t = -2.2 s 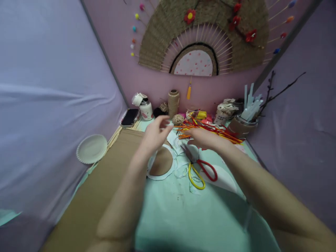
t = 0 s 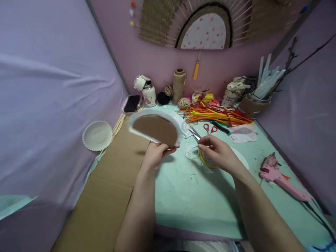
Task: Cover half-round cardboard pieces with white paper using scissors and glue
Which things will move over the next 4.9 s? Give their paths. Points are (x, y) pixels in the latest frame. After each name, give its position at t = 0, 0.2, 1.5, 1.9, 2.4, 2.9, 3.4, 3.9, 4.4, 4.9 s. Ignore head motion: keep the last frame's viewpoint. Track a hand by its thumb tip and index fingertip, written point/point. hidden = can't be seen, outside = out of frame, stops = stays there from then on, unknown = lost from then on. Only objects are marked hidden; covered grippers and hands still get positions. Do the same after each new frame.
half-round cardboard with white border: (156, 130) (177, 134) (164, 139) (186, 166) (175, 161) stops
large scissors with red and yellow handles: (204, 147) (218, 150) (209, 144) (228, 137) (226, 141) (225, 145) (231, 148) stops
left hand: (173, 144)/(174, 141) (179, 150)/(182, 149) (169, 143)/(164, 129) (189, 160)/(186, 152) (169, 135)/(168, 131) (163, 130)/(162, 127) (170, 137)/(168, 129) (178, 115)/(177, 107) (176, 104)/(172, 102) (176, 98)/(172, 97)
right hand: (198, 146)/(197, 143) (186, 147)/(185, 138) (213, 149)/(217, 147) (227, 142)/(235, 142) (226, 145)/(233, 145) (226, 148)/(233, 146) (208, 142)/(206, 142) (211, 141)/(208, 140) (186, 126)/(183, 121) (191, 108)/(189, 110)

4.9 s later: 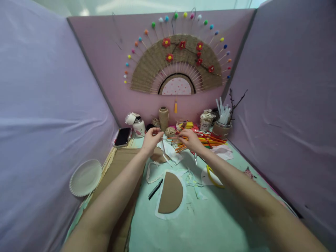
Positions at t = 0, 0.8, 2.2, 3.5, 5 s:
plain half-round cardboard: (159, 155) (159, 155) (159, 155) (159, 155) (162, 182)
left hand: (164, 132)/(161, 131) (208, 111)/(205, 109) (208, 98)/(207, 96) (159, 158)/(161, 153) (162, 173)/(157, 165)
right hand: (178, 138)/(176, 140) (247, 137)/(243, 139) (236, 159)/(232, 163) (192, 174)/(192, 176) (191, 183)/(187, 181)

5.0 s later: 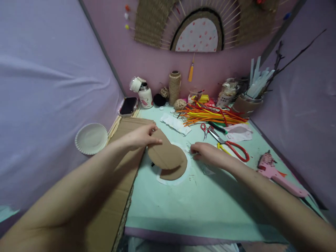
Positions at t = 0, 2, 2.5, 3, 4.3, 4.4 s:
plain half-round cardboard: (164, 152) (148, 176) (198, 162) (193, 160) (196, 179) (200, 184)
white sheet with pale floral print: (175, 124) (175, 124) (175, 124) (175, 124) (202, 121) (204, 125)
short white lace scrap: hidden (176, 110) (242, 44) (230, 80) stops
short black strip: (153, 165) (180, 120) (244, 50) hidden hidden hidden
bunch of pale floral trimmings: (198, 155) (243, 186) stops
left hand: (165, 143)/(161, 135) (136, 168)/(131, 161) (188, 158)/(179, 155) (183, 155)/(175, 154) (183, 170)/(178, 162) (186, 175)/(181, 165)
right hand: (196, 157)/(191, 154) (176, 110)/(177, 113) (246, 35)/(250, 38) unknown

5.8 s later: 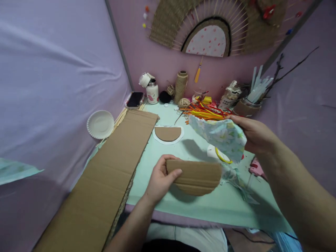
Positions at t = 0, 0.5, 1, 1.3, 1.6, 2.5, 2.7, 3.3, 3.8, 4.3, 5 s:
plain half-round cardboard: (195, 176) (155, 147) (195, 173) (195, 171) (195, 171) (180, 154) (178, 154) (183, 174) (180, 177) (181, 171) (181, 165)
white sheet with pale floral print: hidden (184, 171) (192, 191) (184, 178) (181, 178) (178, 183) (177, 183) (182, 191) (178, 191) (182, 186) (184, 193)
left hand: (181, 169)/(175, 160) (146, 151)/(143, 148) (189, 159)/(183, 148) (173, 163)/(169, 151) (163, 170)/(164, 156) (167, 160)/(169, 157) (165, 158)/(167, 155) (173, 167)/(171, 166) (162, 165)/(160, 161) (165, 157)/(166, 156) (167, 180)/(170, 156)

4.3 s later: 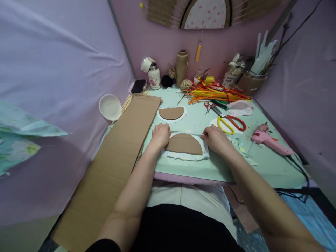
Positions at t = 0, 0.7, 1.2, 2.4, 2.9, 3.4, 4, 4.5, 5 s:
plain half-round cardboard: (184, 143) (184, 138) (185, 139) (187, 140) (194, 140) (194, 128) (183, 132) (185, 140) (186, 142)
white sheet with pale floral print: (185, 153) (184, 148) (197, 142) stops
pink hot glue gun: (269, 141) (269, 141) (269, 141) (269, 141) (268, 137) (263, 137) (246, 138) (218, 145) (215, 148)
left hand: (169, 133)/(170, 132) (172, 150)/(173, 130) (178, 147)/(178, 126) (226, 190)/(221, 193) (191, 146)/(192, 137) (193, 138)/(194, 120) (179, 135)/(190, 121) (185, 149)/(194, 126) (186, 153)/(196, 130)
right hand: (202, 135)/(203, 137) (189, 147)/(186, 133) (191, 149)/(188, 133) (246, 138)/(244, 133) (266, 139)/(271, 139) unknown

